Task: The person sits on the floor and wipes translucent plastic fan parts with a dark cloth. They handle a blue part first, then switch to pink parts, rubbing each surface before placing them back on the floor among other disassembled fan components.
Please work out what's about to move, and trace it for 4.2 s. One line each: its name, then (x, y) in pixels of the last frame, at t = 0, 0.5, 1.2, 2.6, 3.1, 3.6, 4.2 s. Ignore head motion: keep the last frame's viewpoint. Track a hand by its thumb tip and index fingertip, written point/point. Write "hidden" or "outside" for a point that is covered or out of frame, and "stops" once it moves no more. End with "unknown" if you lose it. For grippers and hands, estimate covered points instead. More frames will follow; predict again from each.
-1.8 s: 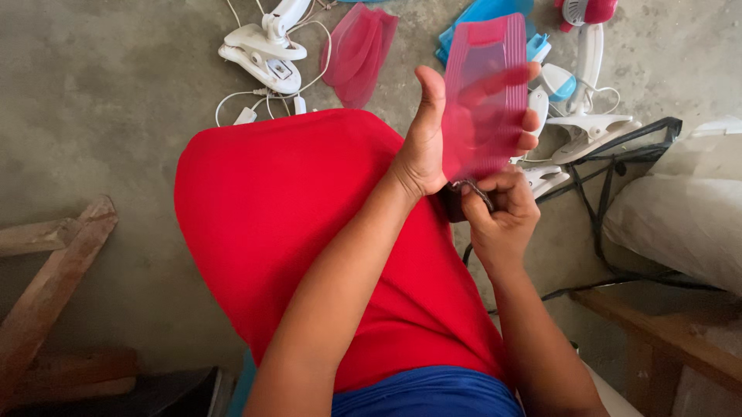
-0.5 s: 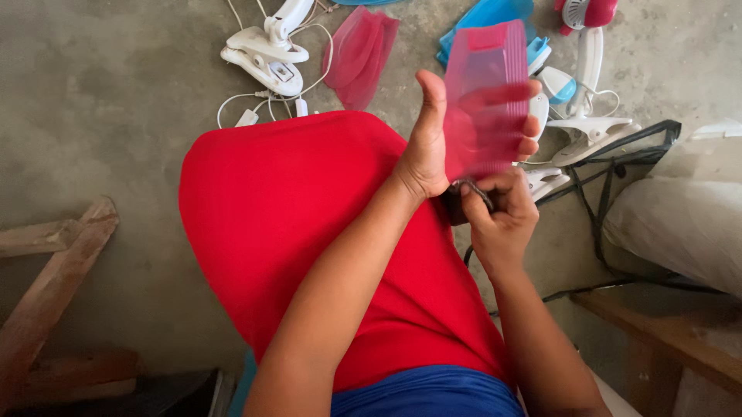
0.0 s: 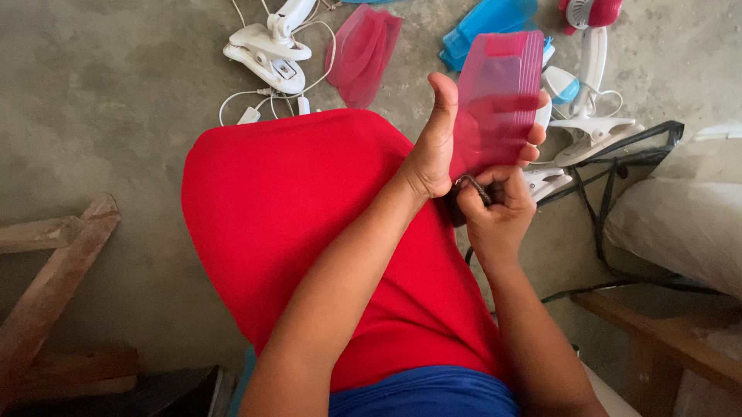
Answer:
translucent pink fan blade: (495, 102) (477, 99) (490, 93) (493, 95) (479, 93) (476, 93) (491, 95)
left hand: (426, 75)/(535, 100) (399, 70)/(519, 82) (417, 68)/(527, 91) (423, 69)/(528, 93) (406, 67)/(520, 83) (403, 67)/(516, 78) (423, 67)/(528, 89)
right hand: (468, 184)/(480, 185) (467, 194)/(483, 197) (465, 175)/(480, 177) (462, 179)/(477, 180) (467, 187)/(487, 193) (466, 208)/(468, 205) (462, 176)/(503, 162)

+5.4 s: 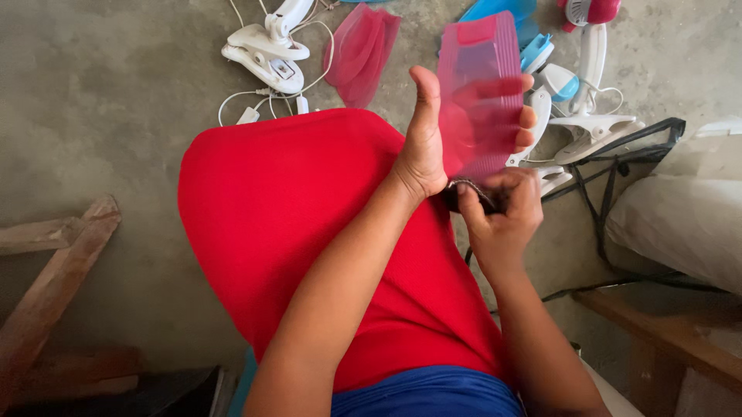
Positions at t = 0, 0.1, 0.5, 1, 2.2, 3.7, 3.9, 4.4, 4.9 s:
translucent pink fan blade: (480, 96) (481, 97) (483, 97) (482, 90) (479, 95) (484, 105) (467, 94) (486, 105) (487, 113)
dark brown cloth: (463, 195) (461, 193) (458, 190) (461, 188) (465, 202) (464, 200) (467, 204) (452, 188) (444, 196)
left hand: (404, 70)/(520, 86) (406, 69)/(520, 88) (410, 71)/(520, 91) (419, 71)/(523, 82) (410, 70)/(523, 77) (418, 83)/(529, 72) (389, 59)/(507, 57) (408, 68)/(527, 91) (421, 77)/(524, 96)
right hand: (466, 183)/(495, 182) (462, 181)/(497, 174) (457, 180)/(491, 172) (466, 171)/(499, 172) (469, 196)/(474, 190) (464, 199)/(504, 173) (483, 197)/(495, 192) (461, 169)/(473, 166) (458, 158)/(471, 158)

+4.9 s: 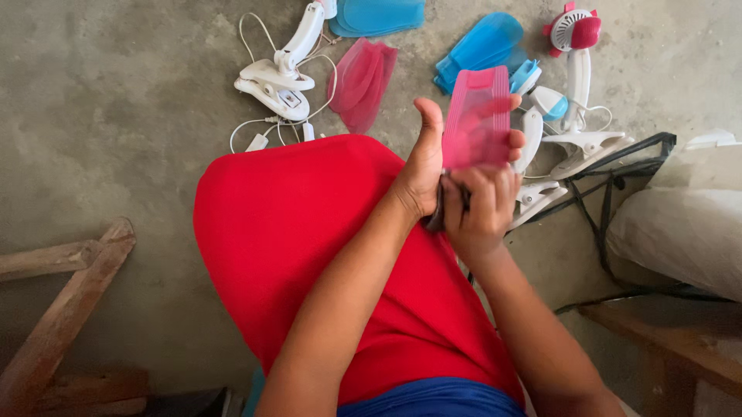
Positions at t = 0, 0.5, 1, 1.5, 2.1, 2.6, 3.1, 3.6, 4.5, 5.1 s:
translucent pink fan blade: (475, 130) (513, 130) (410, 126) (417, 143) (434, 133) (437, 168) (446, 131) (427, 128) (470, 87) (443, 68)
dark brown cloth: (438, 208) (477, 204) (530, 157) (428, 182) (451, 153) (488, 101) (485, 118) (444, 195) (494, 129) (446, 144)
left hand: (411, 99)/(509, 112) (505, 145)/(515, 157) (371, 98)/(387, 101) (412, 119)/(434, 85) (411, 92)/(469, 87) (450, 119)/(480, 91) (417, 96)/(469, 84) (416, 92)/(373, 80) (393, 89)/(405, 96) (328, 87)/(326, 79)
right hand: (450, 172)/(461, 172) (550, 123)/(557, 127) (615, 114)/(592, 109) (405, 230)/(405, 216) (439, 190)/(443, 183) (467, 140)/(482, 117) (476, 153)/(482, 153) (460, 168)/(466, 167) (496, 70)/(498, 67) (408, 112)/(416, 115)

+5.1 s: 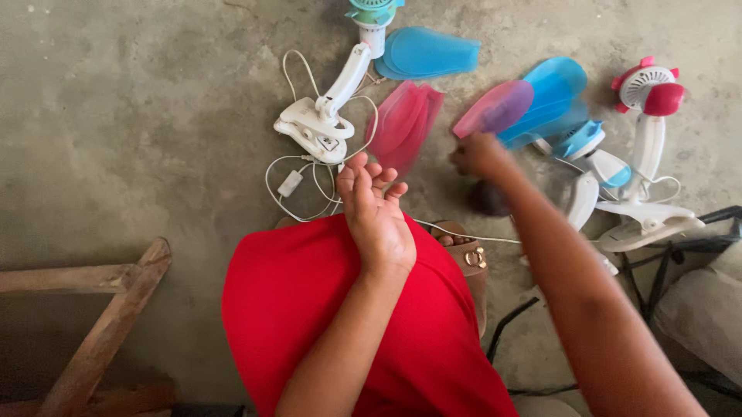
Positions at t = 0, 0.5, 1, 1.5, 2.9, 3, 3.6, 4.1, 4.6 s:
dark brown cloth: (489, 198) (458, 185) (417, 178) (515, 290) (578, 391) (557, 384) (588, 368) (535, 351) (612, 267)
translucent pink fan blade: (408, 125) (408, 125) (412, 126) (480, 219) (528, 291) (515, 279) (510, 280) (522, 284) (539, 310)
left hand: (360, 171)/(360, 157) (366, 168)/(367, 154) (375, 164)/(383, 153) (443, 195)/(453, 173) (411, 316)/(555, 278) (441, 319)/(559, 268) (454, 236)/(568, 257) (485, 252)/(568, 257) (542, 281)/(573, 273)
right hand: (453, 158)/(461, 161) (393, 134)/(414, 142) (411, 141)/(415, 144) (503, 254)/(504, 248) (590, 347)/(585, 339) (570, 340)/(560, 333) (642, 363)/(659, 360) (523, 345)/(547, 342) (605, 296)/(624, 295)

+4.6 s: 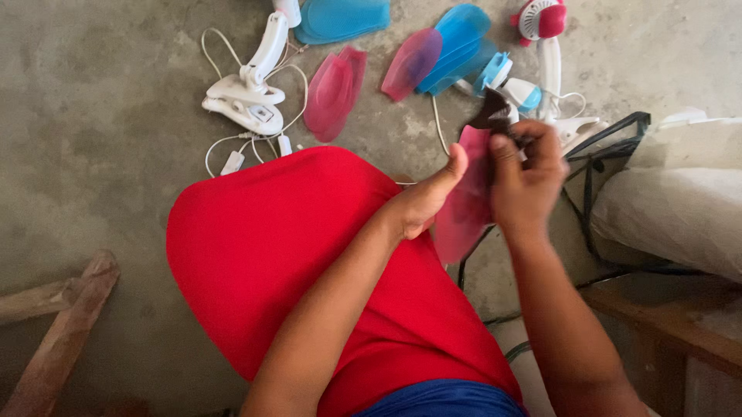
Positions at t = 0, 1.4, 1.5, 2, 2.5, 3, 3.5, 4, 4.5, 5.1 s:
dark brown cloth: (496, 116) (499, 167) (488, 157) (438, 180) (460, 170) (431, 191) (440, 224) (442, 191) (447, 235) (453, 219)
translucent pink fan blade: (466, 197) (444, 152) (438, 154) (426, 152) (442, 160) (441, 153) (446, 155) (437, 149) (449, 156) (464, 152)
left hand: (450, 149)/(482, 153) (397, 114)/(472, 129) (388, 108)/(464, 119) (377, 106)/(445, 99) (403, 114)/(475, 117) (395, 112)/(476, 113) (399, 113)/(483, 123) (383, 109)/(470, 110) (429, 120)/(450, 124) (453, 137)/(459, 145)
right hand: (498, 142)/(511, 137) (431, 169)/(435, 158) (423, 188)/(421, 175) (437, 191)/(434, 181) (462, 175)/(458, 169) (439, 191)/(431, 183) (438, 178)/(438, 168) (432, 173)/(430, 164) (458, 191)/(465, 182) (477, 167)/(480, 158)

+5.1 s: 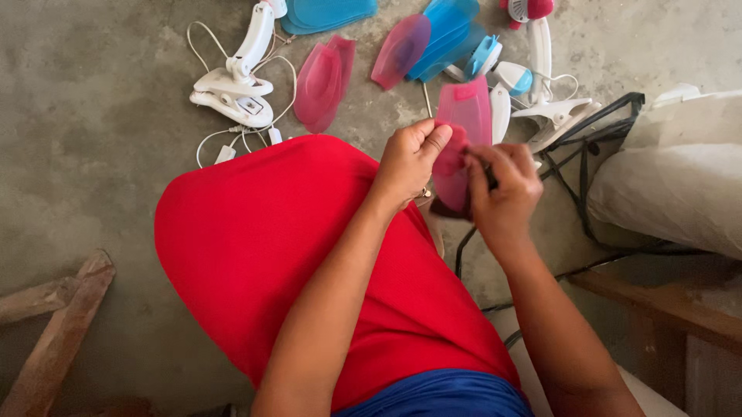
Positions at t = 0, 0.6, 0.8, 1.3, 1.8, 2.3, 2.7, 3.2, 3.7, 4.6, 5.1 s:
dark brown cloth: (452, 208) (499, 163) (494, 165) (493, 164) (486, 193) (487, 195) (471, 182) (484, 169) (488, 171) (447, 185) (494, 180)
translucent pink fan blade: (461, 141) (461, 153) (462, 156) (462, 153) (459, 151) (461, 148) (442, 129) (444, 119) (437, 116) (434, 126) (416, 124)
left hand: (450, 127)/(456, 135) (449, 131)/(457, 142) (453, 132)/(454, 144) (453, 131)/(457, 143) (448, 125)/(450, 136) (447, 120)/(456, 137) (420, 105)/(439, 121) (428, 104)/(436, 104) (415, 110)/(417, 94) (439, 109)/(393, 73) (350, 93)/(399, 45)
right hand: (475, 156)/(478, 147) (484, 149)/(489, 140) (479, 156)/(489, 147) (478, 157)/(487, 145) (468, 169)/(466, 159) (463, 172)/(463, 161) (441, 181)/(439, 171) (427, 196)/(422, 185) (428, 184)/(422, 171) (446, 168)/(449, 155) (521, 172)/(524, 166)

